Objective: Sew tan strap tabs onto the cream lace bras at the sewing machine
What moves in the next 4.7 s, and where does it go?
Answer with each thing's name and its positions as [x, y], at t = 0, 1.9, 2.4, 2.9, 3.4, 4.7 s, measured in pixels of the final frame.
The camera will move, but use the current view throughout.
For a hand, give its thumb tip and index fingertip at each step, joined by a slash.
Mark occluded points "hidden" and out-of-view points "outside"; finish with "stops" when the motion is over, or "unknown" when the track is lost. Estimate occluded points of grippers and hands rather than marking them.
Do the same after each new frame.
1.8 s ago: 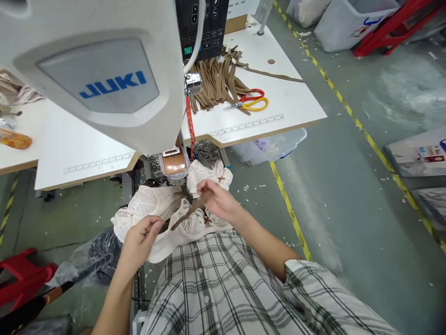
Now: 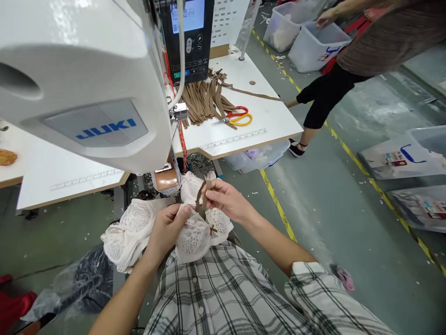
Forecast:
cream lace bra with tan straps: [201, 234] [187, 219] [186, 220] [185, 218] [193, 232] [0, 133]
left hand: [190, 207]/[192, 215] [161, 188]/[168, 178] [160, 184]/[166, 177] [160, 183]/[166, 176] [172, 237]/[181, 228] outside

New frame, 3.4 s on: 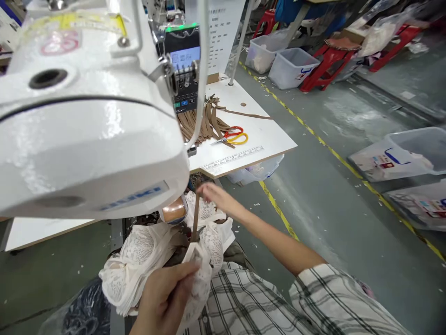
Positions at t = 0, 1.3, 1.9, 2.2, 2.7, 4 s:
cream lace bra with tan straps: [202, 261] outside outside outside outside hidden
cream lace bra with tan straps: [138, 256] [138, 256] [138, 256] [135, 268] [182, 286] [217, 288]
left hand: [187, 280]/[196, 268] outside [104, 304]/[104, 316] [103, 298]/[104, 317] [159, 276]/[165, 261] [213, 266]/[208, 282]
right hand: [200, 197]/[196, 197] [192, 277]/[194, 279] [176, 291]/[177, 293] [178, 289]/[176, 288] outside/[189, 311] [214, 264]/[209, 250]

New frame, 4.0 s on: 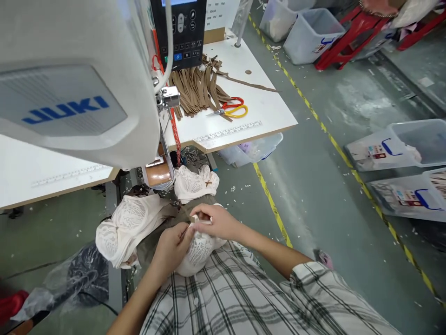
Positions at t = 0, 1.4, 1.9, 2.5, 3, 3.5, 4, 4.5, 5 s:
cream lace bra with tan straps: [197, 248] [202, 211] [188, 220] [187, 229] [192, 224] [185, 230] [187, 237] [177, 230] [182, 220]
left hand: [194, 229]/[188, 242] [151, 209]/[148, 205] [175, 208]/[177, 201] [185, 214]/[188, 216] [179, 212]/[183, 214] [172, 219]/[178, 218] [174, 213]/[173, 219] [164, 206]/[168, 211] [164, 210]/[169, 208]
right hand: [194, 227]/[192, 216] [285, 132]/[278, 142] [187, 203]/[186, 206] [189, 220]/[189, 212] [191, 201]/[191, 204] [186, 228]/[183, 232] [181, 223]/[184, 230] [175, 216]/[173, 221] [176, 194]/[180, 204]

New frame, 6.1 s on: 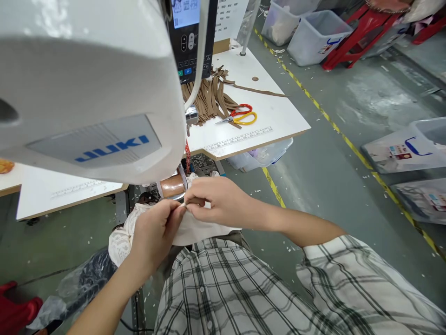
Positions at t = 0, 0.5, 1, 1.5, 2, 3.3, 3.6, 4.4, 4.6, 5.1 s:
cream lace bra with tan straps: [199, 228] [195, 214] [184, 210] [195, 206] [195, 196] [200, 194] [200, 195] [199, 223] [211, 217] [191, 248]
left hand: [179, 208]/[178, 212] [158, 205]/[172, 194] [152, 199]/[170, 192] [167, 204]/[171, 188] [164, 199]/[170, 186] [169, 196]/[171, 191] [170, 196]/[171, 188] [196, 226]/[196, 220] [192, 229]/[194, 235] [168, 259]/[178, 247]
right hand: [190, 203]/[191, 208] [180, 188]/[189, 193] [183, 193]/[176, 181] [186, 182]/[172, 171] [181, 172]/[169, 171] [182, 171]/[168, 169] [182, 170]/[169, 171] [204, 211]/[212, 200] [205, 227]/[206, 209] [202, 231]/[204, 233]

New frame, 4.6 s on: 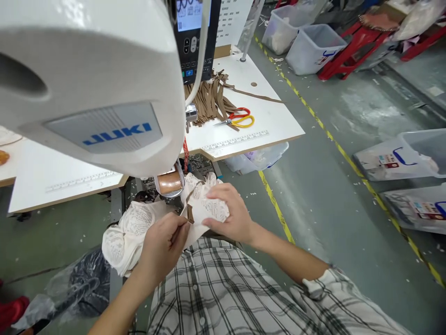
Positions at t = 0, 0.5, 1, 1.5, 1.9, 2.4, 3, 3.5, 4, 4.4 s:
cream lace bra with tan straps: [206, 212] [185, 240] [179, 255] [184, 258] [175, 251] [183, 238] [185, 240] [189, 235] [189, 212] [180, 209]
left hand: [187, 224]/[189, 230] [163, 250]/[173, 239] [158, 252]/[167, 242] [168, 232]/[168, 240] [164, 225]/[168, 229] [161, 225]/[166, 224] [170, 227]/[175, 228] [170, 214]/[172, 220] [153, 200]/[164, 191] [151, 195]/[163, 187]
right hand: [200, 221]/[202, 204] [196, 224]/[198, 226] [179, 254]/[176, 258] [178, 241]/[181, 250] [176, 239]/[176, 247] [180, 215]/[179, 219] [185, 224]/[180, 229] [180, 213]/[177, 214] [173, 182]/[181, 188] [175, 184]/[168, 179]

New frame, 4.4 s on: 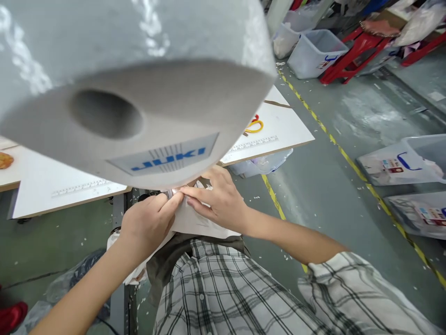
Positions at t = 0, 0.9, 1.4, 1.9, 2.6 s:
cream lace bra with tan straps: [197, 221] [210, 206] [210, 201] [214, 199] [203, 203]
left hand: [165, 205]/[176, 196] [178, 205]/[183, 193] [176, 204]/[183, 191] [181, 202]/[186, 190] [172, 205]/[168, 193]
right hand: [192, 194]/[184, 189] [196, 181]/[184, 176] [196, 177]/[181, 173] [197, 176]/[185, 172] [196, 181]/[190, 167]

